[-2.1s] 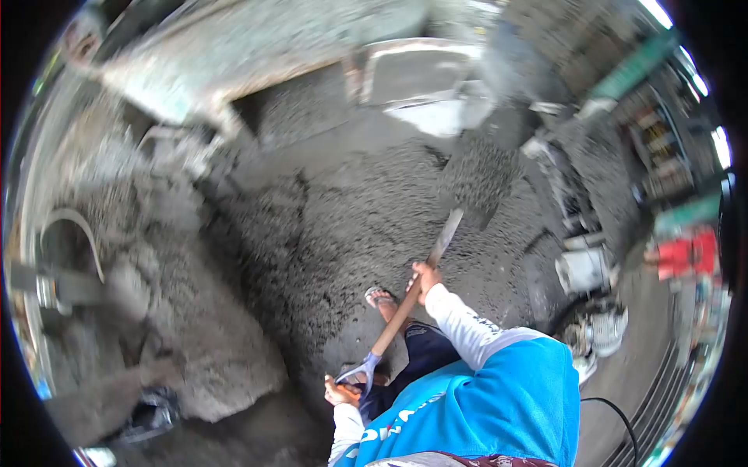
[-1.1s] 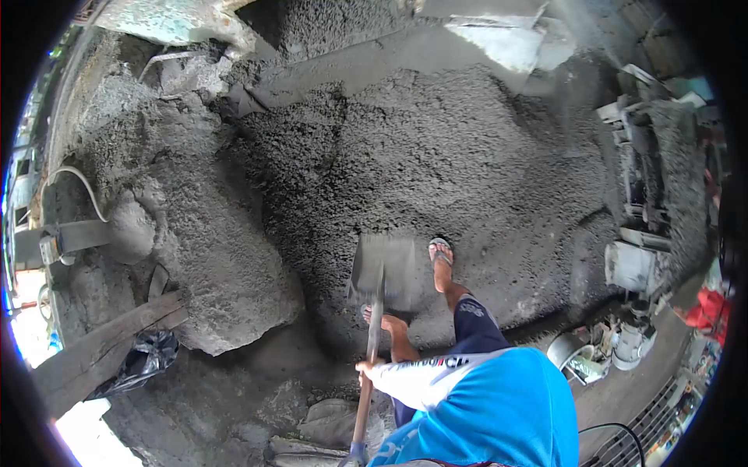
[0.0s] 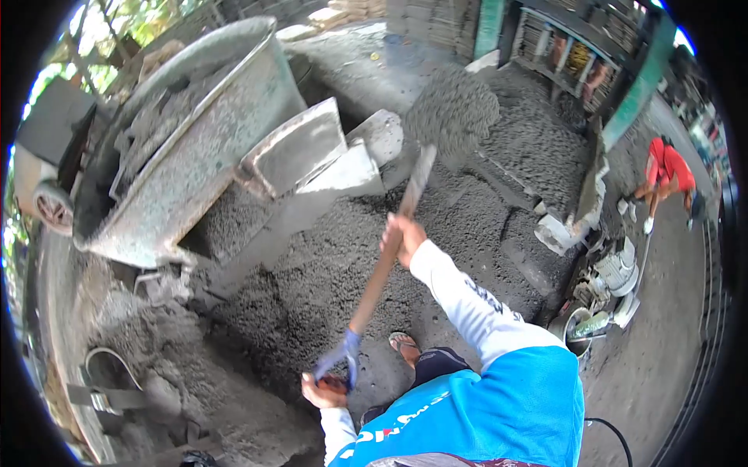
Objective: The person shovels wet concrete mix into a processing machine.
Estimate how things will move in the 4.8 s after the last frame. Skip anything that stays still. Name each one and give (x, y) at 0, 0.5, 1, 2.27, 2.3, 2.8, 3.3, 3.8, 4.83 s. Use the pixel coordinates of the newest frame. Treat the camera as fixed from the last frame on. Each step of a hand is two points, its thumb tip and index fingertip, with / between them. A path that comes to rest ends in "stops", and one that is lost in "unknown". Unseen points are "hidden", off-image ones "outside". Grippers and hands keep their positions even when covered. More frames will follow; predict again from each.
shovel with wooden shaft and blue D-handle: (400, 229) (465, 238) (349, 395) (385, 382) (386, 377) (450, 211) (476, 259) (335, 448) (350, 446)
left hand: (304, 376)/(322, 380) (423, 376)/(406, 371) outside outside outside (359, 355)/(344, 357) (390, 396)/(391, 390) outside outside
right hand: (393, 217)/(395, 223) (473, 188)/(471, 195) (345, 379)/(347, 380) (378, 384)/(380, 383) (381, 377)/(382, 375) (458, 146)/(457, 150) (471, 247)/(470, 253) (324, 406)/(332, 407) (352, 438)/(354, 438)

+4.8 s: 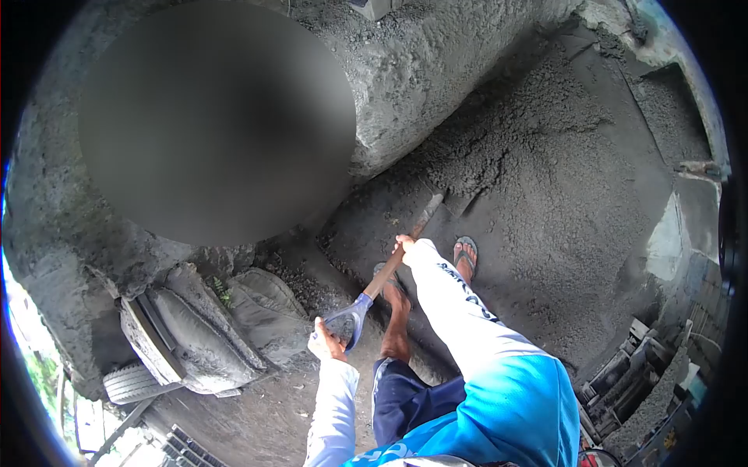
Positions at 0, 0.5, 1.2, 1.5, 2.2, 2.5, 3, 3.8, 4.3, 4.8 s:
shovel with wooden shaft and blue D-handle: (402, 248) (461, 309) hidden hidden (631, 374) (597, 348) (654, 333) (634, 336) (622, 353) (581, 317)
left hand: (317, 318)/(326, 333) (317, 358)/(323, 373) unknown
right hand: (396, 234)/(396, 238) (445, 293)/(442, 298) unknown

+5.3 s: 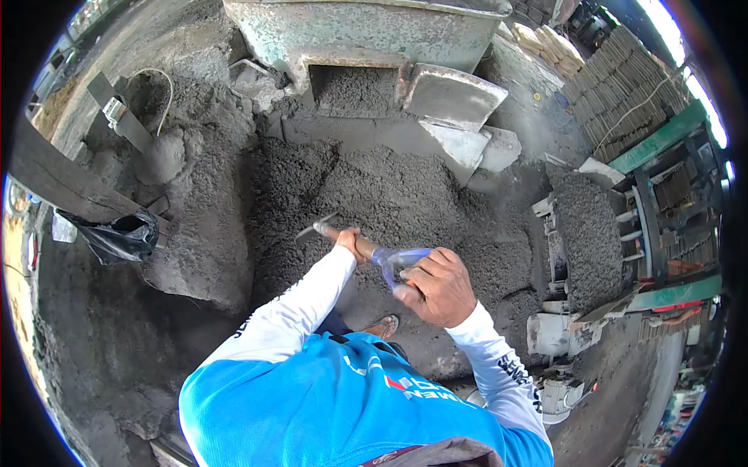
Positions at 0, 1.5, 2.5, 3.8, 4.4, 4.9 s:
shovel with wooden shaft and blue D-handle: (360, 245) (313, 196) (299, 142) (382, 154) (418, 265) (416, 316)
left hand: (359, 228)/(364, 236) (313, 182)/(311, 188) (323, 142)/(324, 149) (392, 153)/(396, 165) (406, 225)/(403, 232) (424, 280)/(418, 286)
right hand: (400, 295)/(410, 262) (372, 199)/(380, 183) (299, 166)/(311, 135) (346, 159)/(376, 166) (455, 357)/(468, 353) (406, 419)/(409, 425)

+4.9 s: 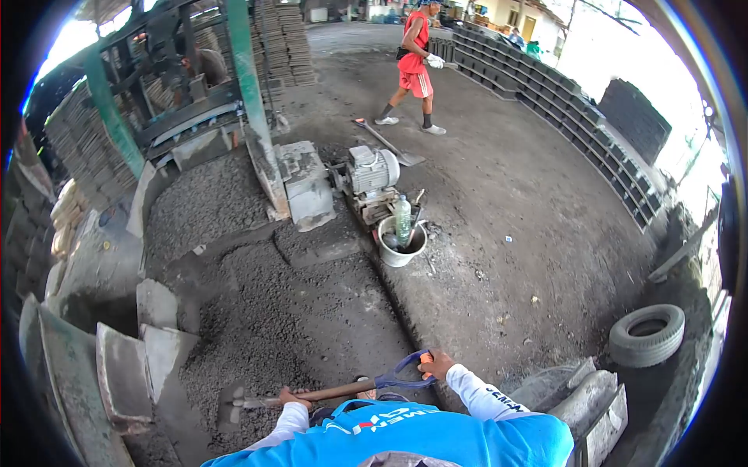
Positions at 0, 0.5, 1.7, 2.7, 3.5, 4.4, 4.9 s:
shovel with wooden shaft and blue D-handle: (316, 396) (287, 313) (220, 232) (288, 319) (255, 263) (306, 324) (311, 315)
left hand: (284, 388)/(291, 391) (293, 297)/(293, 305) (222, 210)/(222, 215) (280, 273)/(281, 282) (263, 242)/(260, 246) (305, 314)/(304, 321) (310, 299)/(309, 305)
right hand: (420, 368)/(428, 356) (435, 375)/(432, 376) (317, 319)/(318, 320) (396, 426)/(383, 428) (337, 377)/(334, 377) (431, 431)/(431, 429) (452, 430)/(448, 429)

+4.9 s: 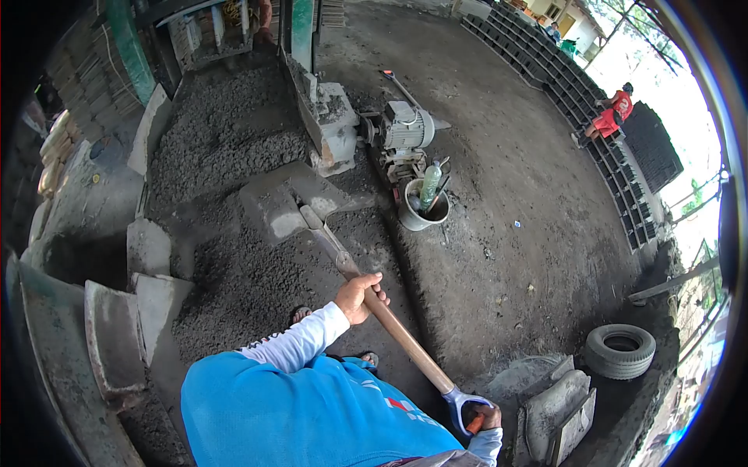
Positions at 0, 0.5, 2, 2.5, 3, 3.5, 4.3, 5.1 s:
shovel with wooden shaft and blue D-handle: (362, 286) (312, 185) (262, 165) (278, 192) (323, 261) (354, 357) outside (357, 464)
left hand: (377, 273)/(374, 279) (289, 131)/(292, 146) (252, 137)/(253, 149) (283, 172)/(283, 176) (332, 240)/(331, 242) (318, 378)/(327, 376) outside outside/(444, 466)
right hand: (479, 408)/(475, 406) (456, 319)/(453, 317) (423, 253)/(422, 255) (388, 317)/(386, 320) (468, 281)/(467, 282) (402, 250)/(399, 244) (306, 433)/(307, 429) (351, 458)/(357, 455)

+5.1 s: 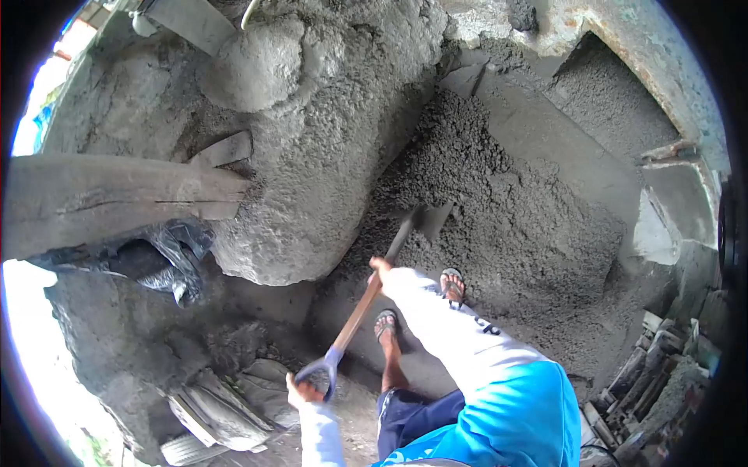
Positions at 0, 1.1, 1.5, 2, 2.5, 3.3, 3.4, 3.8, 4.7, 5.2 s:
shovel with wooden shaft and blue D-handle: (374, 285) (641, 428) (585, 384) (355, 341) (461, 310) hidden hidden (544, 417) (394, 320) (453, 347)
left hand: (289, 384)/(300, 390) (570, 458)/(569, 442) (411, 375)/(415, 390) (278, 390)/(290, 396) (341, 348)/(347, 364) outside outside (392, 405)/(391, 414) (313, 371)/(320, 382) (325, 382)/(331, 393)
right hand: (379, 271)/(378, 281) (667, 400)/(661, 402) (608, 356)/(604, 358) (372, 345)/(372, 350) (467, 286)/(464, 293) unknown

